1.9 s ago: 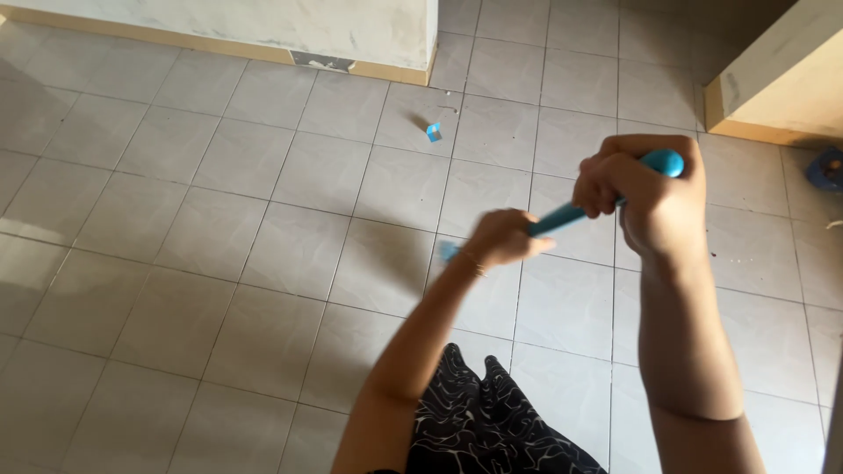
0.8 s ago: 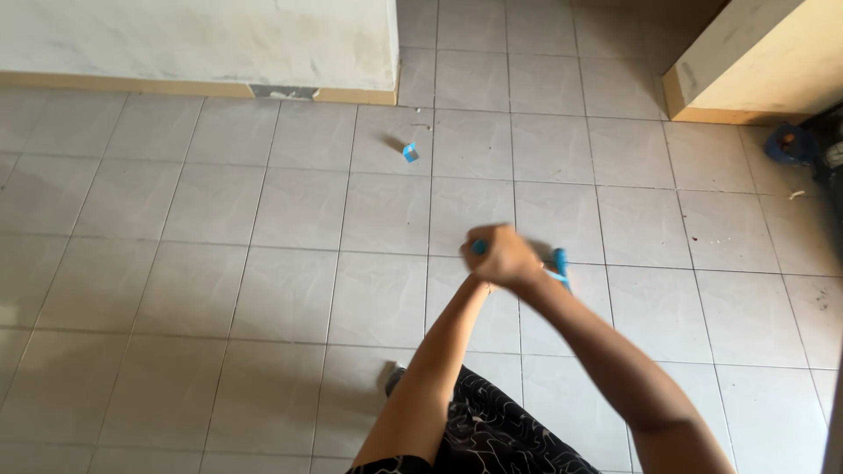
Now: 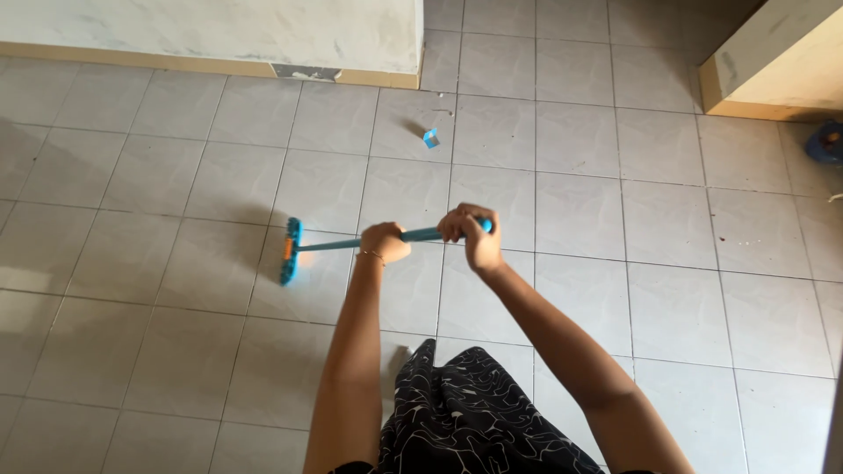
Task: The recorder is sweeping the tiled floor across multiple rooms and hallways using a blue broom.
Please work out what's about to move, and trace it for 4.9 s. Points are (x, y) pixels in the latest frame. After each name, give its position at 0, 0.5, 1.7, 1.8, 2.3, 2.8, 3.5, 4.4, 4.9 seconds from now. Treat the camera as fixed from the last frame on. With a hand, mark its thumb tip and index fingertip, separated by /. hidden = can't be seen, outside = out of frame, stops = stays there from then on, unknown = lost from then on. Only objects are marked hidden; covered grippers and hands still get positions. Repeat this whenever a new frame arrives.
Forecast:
blue broom: (400, 237) (539, 240) (340, 200) (356, 187) (440, 208) (409, 146) (433, 114) (463, 89) (391, 129)
left hand: (402, 243)/(404, 245) (546, 259)/(529, 267) (352, 213)/(351, 208) (371, 202)/(372, 204) (486, 193)/(492, 184) (435, 173)/(423, 174) (451, 140)/(445, 147) (492, 122)/(473, 134) (401, 146)/(401, 153)
right hand: (465, 215)/(467, 233) (583, 181)/(576, 208) (370, 177)/(362, 188) (391, 144)/(381, 159) (394, 167)/(404, 176) (468, 62)/(462, 90) (462, 41)/(457, 64) (455, 13)/(466, 38) (431, 92)/(422, 105)

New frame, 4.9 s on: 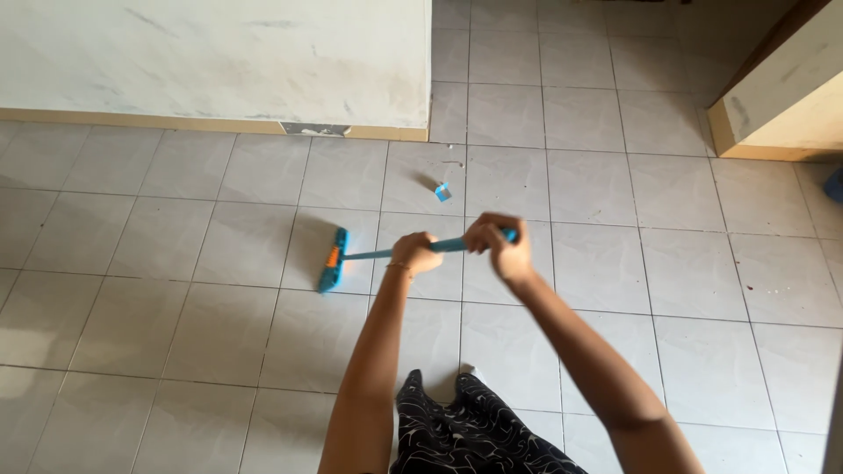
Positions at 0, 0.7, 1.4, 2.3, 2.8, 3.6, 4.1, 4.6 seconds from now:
blue broom: (432, 246) (568, 255) (425, 211) (531, 186) (492, 145) (450, 143) (529, 170) (511, 102)
left hand: (437, 250)/(436, 255) (576, 252)/(566, 250) (426, 218)/(422, 219) (555, 201)/(551, 205) (518, 167)/(515, 168) (466, 164)/(454, 174) (561, 170)/(566, 164) (538, 142)/(509, 153)
right hand: (483, 227)/(474, 241) (507, 243)/(518, 251) (485, 181)/(474, 196) (506, 130)/(515, 143) (466, 86)/(471, 101) (490, 86)/(486, 101) (501, 126)/(513, 133) (547, 15)/(546, 26)

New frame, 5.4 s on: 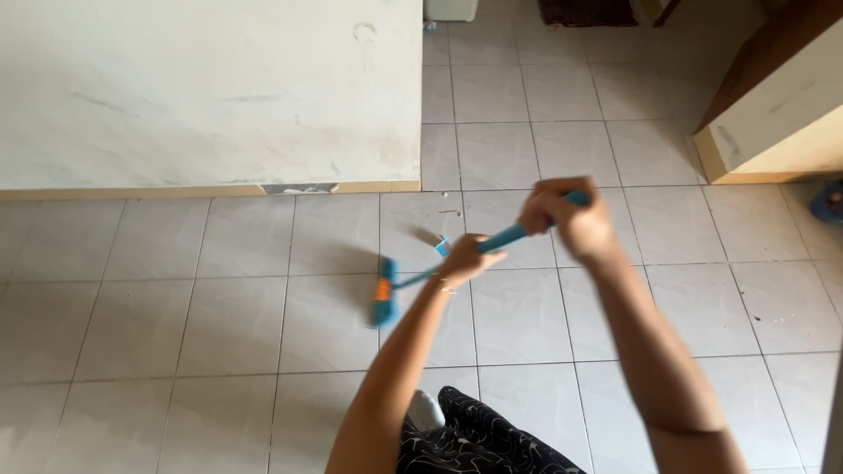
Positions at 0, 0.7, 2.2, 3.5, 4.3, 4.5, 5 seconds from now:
blue broom: (482, 246) (532, 250) (599, 192) (578, 127) (537, 77) (444, 85) (438, 85)
left hand: (504, 255)/(496, 259) (558, 241)/(555, 225) (615, 179)/(611, 177) (585, 157)/(566, 162) (546, 114)/(527, 128) (445, 113)/(438, 121) (445, 116)/(442, 124)
right hand: (541, 202)/(537, 222) (499, 213)/(505, 218) (569, 140)/(580, 154) (601, 49)/(600, 69) outside (503, 8)/(499, 23) (479, 22)/(476, 35)

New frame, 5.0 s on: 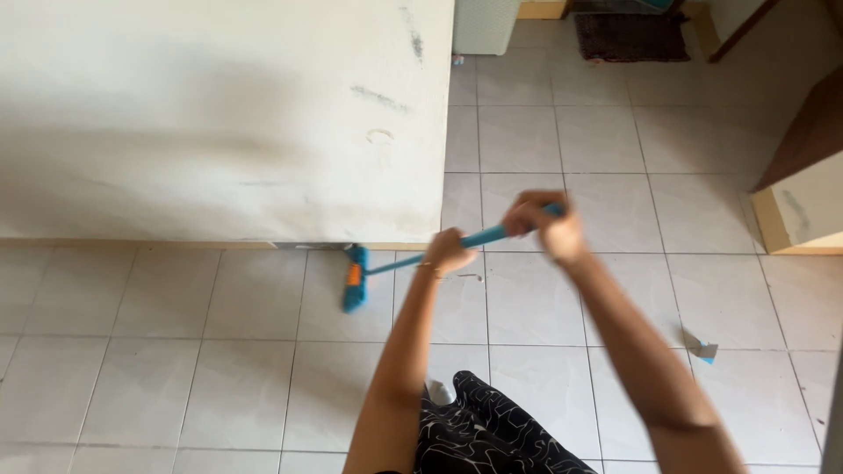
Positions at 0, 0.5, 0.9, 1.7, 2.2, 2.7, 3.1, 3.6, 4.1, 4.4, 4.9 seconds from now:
blue broom: (465, 242) (572, 237) (582, 239) (528, 233) (616, 253) (528, 257) (430, 276) (550, 284) (533, 261) (375, 275) (522, 287)
left hand: (472, 251)/(468, 260) (596, 250)/(584, 257) (595, 256)/(581, 268) (531, 252)/(513, 253) (644, 250)/(636, 254) (544, 271)/(528, 273) (440, 276)/(431, 282) (579, 286)/(581, 265) (563, 275)/(552, 278) (384, 277)/(378, 280) (519, 291)/(515, 295)
right hand: (520, 211)/(515, 228) (576, 200)/(587, 218) (659, 199)/(660, 202) (575, 221)/(577, 223) (629, 232)/(648, 240) (602, 242)/(605, 246) (472, 282)/(475, 282) (535, 280)/(539, 276) (559, 251)/(572, 261) (407, 278)/(407, 275) (576, 294)/(576, 293)

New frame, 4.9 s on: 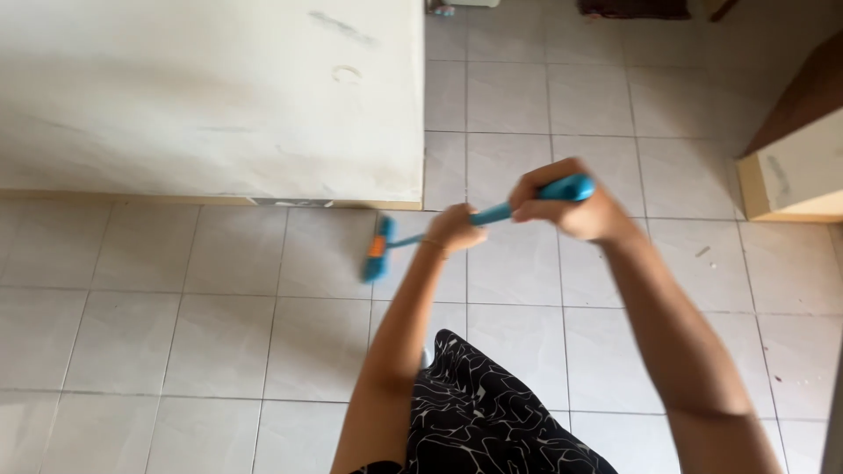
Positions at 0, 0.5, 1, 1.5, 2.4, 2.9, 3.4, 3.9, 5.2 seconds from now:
blue broom: (476, 220) (613, 287) (640, 312) (445, 333) (604, 335) (418, 377) (473, 400) (593, 466) outside
left hand: (480, 231)/(476, 235) (630, 276)/(626, 277) (620, 310)/(621, 306) (435, 324)/(434, 318) (615, 308)/(615, 312) (424, 353)/(411, 357) (489, 377)/(475, 389) (587, 417)/(599, 400) (595, 471)/outside
right hand: (518, 215)/(518, 216) (628, 285)/(641, 291) (694, 366)/(718, 370) (493, 354)/(496, 355) (592, 391)/(590, 372) (472, 410)/(468, 404) (527, 450)/(526, 447) outside outside

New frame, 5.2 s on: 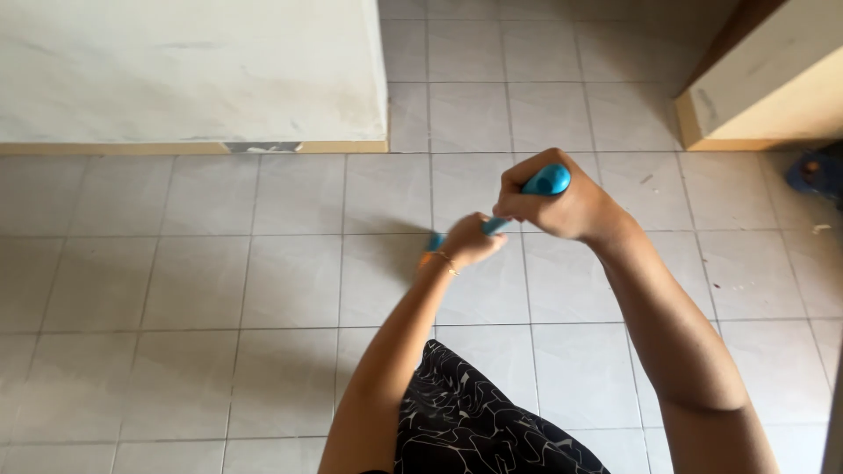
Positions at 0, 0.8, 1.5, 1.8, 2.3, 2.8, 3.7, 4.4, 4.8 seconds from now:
blue broom: (491, 226) (538, 267) (497, 286) (618, 300) (624, 353) (350, 399) (540, 440) outside outside
left hand: (502, 236)/(493, 246) (543, 267)/(528, 277) (495, 281)/(486, 288) (617, 300)/(602, 312) (639, 341)/(612, 350) (356, 373)/(355, 374) (572, 393)/(569, 388) (398, 433)/(385, 436) (452, 456)/(445, 455)
right hand: (503, 207)/(513, 220) (606, 256)/(604, 266) (561, 283)/(550, 284) (649, 297)/(657, 307) (617, 369)/(640, 374) (396, 435)/(393, 428) outside/(514, 458) outside outside

